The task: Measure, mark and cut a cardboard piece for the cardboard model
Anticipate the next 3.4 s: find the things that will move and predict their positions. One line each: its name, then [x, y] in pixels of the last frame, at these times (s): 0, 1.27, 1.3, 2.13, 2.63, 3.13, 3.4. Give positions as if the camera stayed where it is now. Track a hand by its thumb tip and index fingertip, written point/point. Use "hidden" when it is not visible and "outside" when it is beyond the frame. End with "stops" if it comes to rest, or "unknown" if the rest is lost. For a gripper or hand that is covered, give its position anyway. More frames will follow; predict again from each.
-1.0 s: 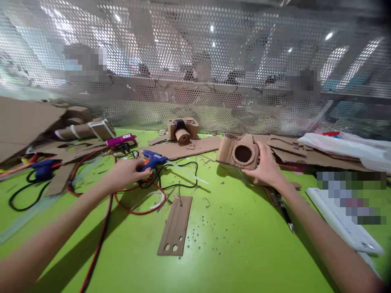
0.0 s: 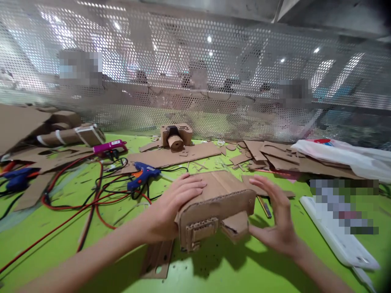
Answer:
blue hot glue gun: [144, 173] [144, 173] [144, 173] [144, 171] [128, 198] stops
cardboard camera body without lens: [215, 208] [212, 227] [211, 229] [238, 210] [232, 235] [227, 237] [221, 223]
right hand: [244, 212]/[261, 185] [233, 162]/[228, 161] [231, 166]/[224, 167] [251, 201]/[250, 187] [252, 216]/[256, 206] [256, 237]/[248, 210] [252, 225]/[249, 218]

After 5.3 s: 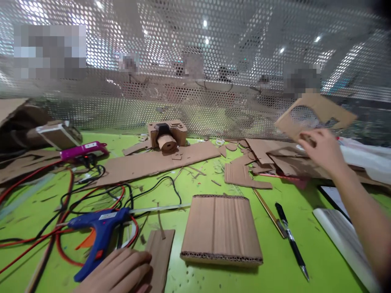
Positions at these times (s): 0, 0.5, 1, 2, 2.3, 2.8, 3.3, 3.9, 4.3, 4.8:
cardboard camera body without lens: [221, 230] [221, 230] [221, 230] [221, 230] [221, 230] [221, 230] [232, 231] [181, 225] [204, 239] [218, 243]
cardboard strip with holes and red print: [159, 259] [159, 259] [159, 259] [145, 230] [169, 238] [246, 266] [266, 174] [234, 206] hidden hidden
L-shaped cardboard piece: [239, 173] [239, 173] [239, 173] [239, 173] [239, 173] [239, 173] [239, 173] [239, 174] [239, 220] [220, 250]
cardboard sheet with round cutout: [315, 116] [290, 146] [279, 153] stops
right hand: [299, 140]/[302, 132] [294, 159]/[295, 151] [273, 173]/[273, 166] [227, 256]/[209, 221] [235, 259]/[221, 226] [248, 248]/[244, 234] [282, 177]/[279, 162] [242, 181]/[242, 172] [274, 230]/[258, 201] [270, 265]/[235, 248]

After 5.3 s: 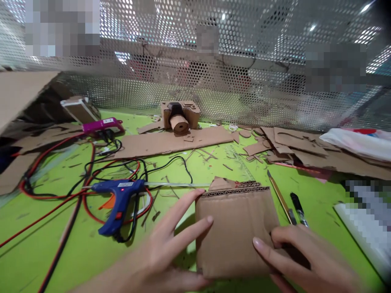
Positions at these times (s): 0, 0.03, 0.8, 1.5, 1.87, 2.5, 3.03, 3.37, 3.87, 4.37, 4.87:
cardboard camera body without lens: [231, 225] [232, 226] [227, 216] [227, 212] [231, 223] [234, 225] [233, 225] [230, 221] [223, 220] [214, 219] [231, 213]
L-shaped cardboard piece: [236, 234] [237, 234] [234, 230] [232, 221] [237, 237] [239, 239] [239, 238] [238, 233] [297, 164] [297, 169] [297, 169]
clear plastic ruler: [243, 167] [243, 167] [243, 167] [243, 167] [243, 167] [243, 167] [243, 167] [243, 167] [242, 186] [240, 207] [239, 231]
left hand: [205, 262]/[208, 219] [205, 262]/[208, 219] [206, 257]/[207, 208] [207, 251]/[206, 204] [207, 265]/[206, 217] [208, 272]/[213, 222] [205, 266]/[213, 218] [207, 264]/[208, 210] unknown

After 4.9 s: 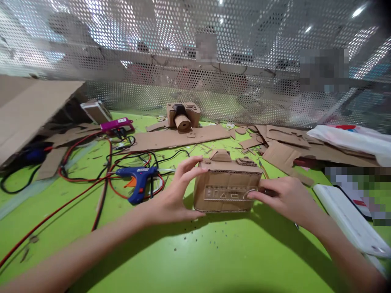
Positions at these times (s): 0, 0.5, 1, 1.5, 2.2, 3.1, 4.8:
cardboard camera body without lens: [226, 184] [229, 173] [207, 174] [213, 183] [207, 185] [212, 183] [217, 188]
clear plastic ruler: [231, 194] [223, 195] [239, 179] [268, 175] [224, 183] [229, 184] [237, 188]
left hand: [203, 210]/[209, 170] [212, 205]/[209, 165] [205, 192]/[185, 160] [200, 188]/[189, 161] [201, 190]/[187, 161] [201, 187]/[188, 163] [208, 198]/[197, 170]
right hand: [250, 197]/[268, 206] [231, 192]/[247, 192] [264, 193]/[265, 178] [272, 182]/[266, 185] [213, 193]/[208, 182] [245, 194]/[252, 208] unknown

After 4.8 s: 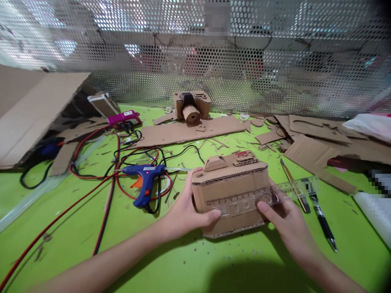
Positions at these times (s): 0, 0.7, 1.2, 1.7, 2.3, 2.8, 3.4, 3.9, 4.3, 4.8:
left hand: [222, 210]/[207, 171] [224, 206]/[207, 172] [223, 206]/[206, 173] [222, 208]/[206, 172] [221, 208]/[207, 171] [219, 214]/[205, 169] [217, 217]/[206, 172] [219, 218]/[205, 170] [219, 216]/[204, 168] [220, 214]/[201, 169]

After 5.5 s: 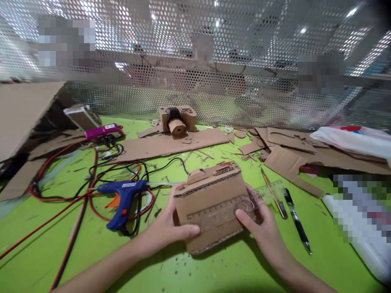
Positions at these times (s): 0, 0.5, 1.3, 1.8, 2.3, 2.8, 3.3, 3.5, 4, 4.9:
cardboard camera body without lens: [212, 208] [197, 180] [204, 166] stops
L-shaped cardboard piece: [286, 164] [287, 164] [245, 204] [231, 213] [230, 215] [231, 220] [230, 221] [230, 222] [231, 226] [233, 242]
clear plastic ruler: [237, 207] [324, 168] [267, 191] [252, 194] [248, 197] [247, 197] [244, 199] [244, 198] [240, 204] [238, 212]
left hand: [199, 226]/[186, 184] [195, 184]/[179, 171] [211, 188]/[205, 168] [232, 228]/[234, 212] [233, 224]/[240, 223] [229, 223]/[233, 240] [232, 218]/[243, 237] [232, 219]/[238, 242] [228, 226]/[221, 246] [231, 229]/[228, 243]
right hand: [234, 206]/[237, 185] [303, 159]/[300, 159] [255, 197]/[260, 199] [252, 196]/[249, 199] [244, 202]/[246, 212] [243, 199]/[247, 211] [241, 201]/[245, 212] [241, 201]/[245, 213] [242, 200]/[244, 198] [234, 213]/[238, 214]

